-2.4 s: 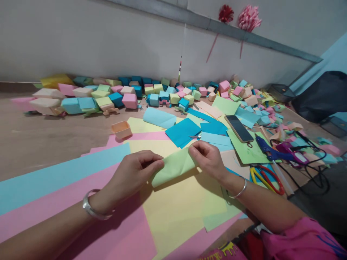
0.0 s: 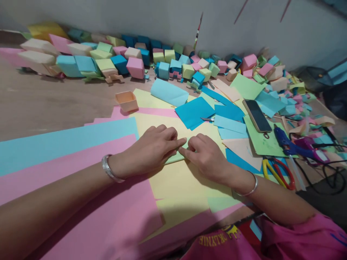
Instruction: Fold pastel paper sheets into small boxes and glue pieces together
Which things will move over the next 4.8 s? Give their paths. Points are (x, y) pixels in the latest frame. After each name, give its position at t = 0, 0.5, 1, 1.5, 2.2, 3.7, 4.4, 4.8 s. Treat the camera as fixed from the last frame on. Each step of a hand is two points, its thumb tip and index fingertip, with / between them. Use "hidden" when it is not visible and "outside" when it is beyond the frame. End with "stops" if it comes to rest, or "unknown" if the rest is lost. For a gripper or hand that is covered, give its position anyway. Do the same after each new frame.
light green paper sheet: (179, 152) (180, 151) (184, 150) (183, 150) (178, 151) (187, 178) (171, 144) (176, 139)
left hand: (177, 149)/(184, 146) (174, 150)/(185, 145) (174, 150)/(185, 144) (174, 150)/(185, 144) (176, 149)/(184, 146) (182, 157)/(186, 140) (162, 139)/(158, 142) (163, 136)/(174, 134)
right hand: (187, 151)/(184, 154) (189, 163)/(188, 165) (203, 170)/(196, 157) (195, 171)/(187, 164) (176, 167)/(161, 165) (215, 177)/(209, 184) (193, 147)/(188, 152) (195, 140)/(199, 143)

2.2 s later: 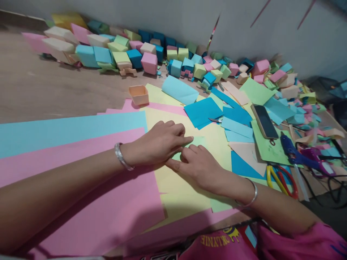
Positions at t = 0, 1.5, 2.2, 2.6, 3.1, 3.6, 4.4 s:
light green paper sheet: (185, 148) (197, 173) (180, 140) (186, 135) (189, 138) (187, 143) (186, 147)
left hand: (183, 146)/(190, 144) (193, 152)/(195, 137) (172, 134)/(168, 136) (173, 131)/(184, 130) (174, 130)/(179, 130) (175, 132)/(176, 136) (173, 140)/(178, 145)
right hand: (181, 164)/(166, 159) (224, 175)/(219, 181) (201, 145)/(195, 149) (204, 139)/(207, 142) (204, 137)/(205, 123) (205, 134)/(202, 140) (197, 138)/(202, 143)

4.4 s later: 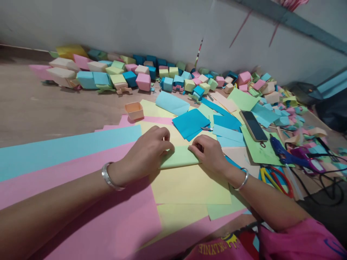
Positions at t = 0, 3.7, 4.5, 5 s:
light green paper sheet: (181, 157) (185, 155) (185, 144) (177, 153)
left hand: (168, 150)/(173, 155) (179, 164)/(183, 145) (181, 146)/(178, 133) (169, 142)/(171, 127)
right hand: (191, 146)/(195, 151) (197, 169)/(184, 166) (207, 140)/(209, 139) (200, 160)/(196, 166)

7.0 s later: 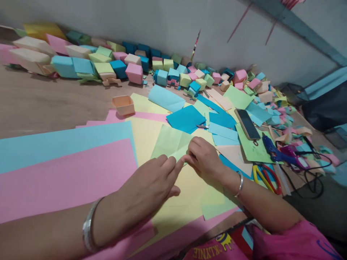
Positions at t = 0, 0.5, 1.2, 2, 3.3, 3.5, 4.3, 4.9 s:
light green paper sheet: (173, 145) (172, 148) (174, 147) (170, 148) (180, 146) stops
left hand: (175, 187)/(178, 171) (170, 188)/(170, 184) (175, 186)/(177, 176) (175, 176)/(172, 184) (165, 178)/(174, 172) (164, 179)/(173, 174) (176, 186)/(175, 180) (175, 192)/(174, 181)
right hand: (181, 155)/(191, 158) (179, 156)/(191, 156) (204, 145)/(202, 145) (198, 151)/(193, 155) (188, 159)/(194, 160) (185, 154)/(195, 158) (184, 155)/(195, 157) (196, 155)/(206, 149)

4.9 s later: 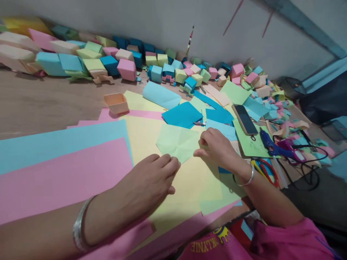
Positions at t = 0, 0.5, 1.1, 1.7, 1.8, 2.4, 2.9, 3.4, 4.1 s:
light green paper sheet: (177, 142) (176, 142) (177, 144) (176, 147) (176, 147) (181, 152) (180, 150) (178, 148) (178, 146)
left hand: (172, 191)/(171, 179) (174, 184)/(174, 177) (160, 161)/(162, 168) (162, 159)/(159, 167) (164, 159)/(162, 165) (168, 164)/(166, 171) (172, 168)/(168, 170) (166, 171)/(171, 177) (170, 174)/(173, 176)
right hand: (193, 153)/(203, 146) (192, 152)/(197, 152) (196, 146)/(186, 146) (195, 152)/(189, 155) (194, 160)/(187, 160) (196, 156)/(194, 160) (192, 165)/(193, 166) (185, 155)/(190, 158) (185, 155)/(191, 159)

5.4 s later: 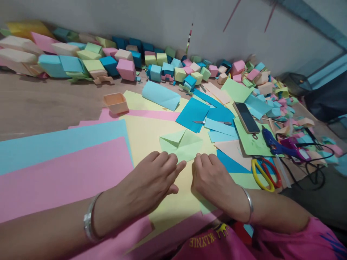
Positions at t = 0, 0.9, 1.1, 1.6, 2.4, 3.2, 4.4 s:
light green paper sheet: (181, 145) (176, 144) (178, 146) (175, 146) stops
left hand: (177, 187)/(183, 167) (167, 160)/(162, 164) (165, 160)/(162, 160) (163, 172)/(166, 177) (165, 182)/(163, 181) (168, 182)/(163, 188) (171, 175)/(176, 174)
right hand: (200, 172)/(198, 173) (198, 147)/(184, 148) (194, 151)/(192, 157) (186, 157)/(192, 159) (180, 152)/(192, 154) (179, 149)/(189, 152) (180, 147)/(188, 149)

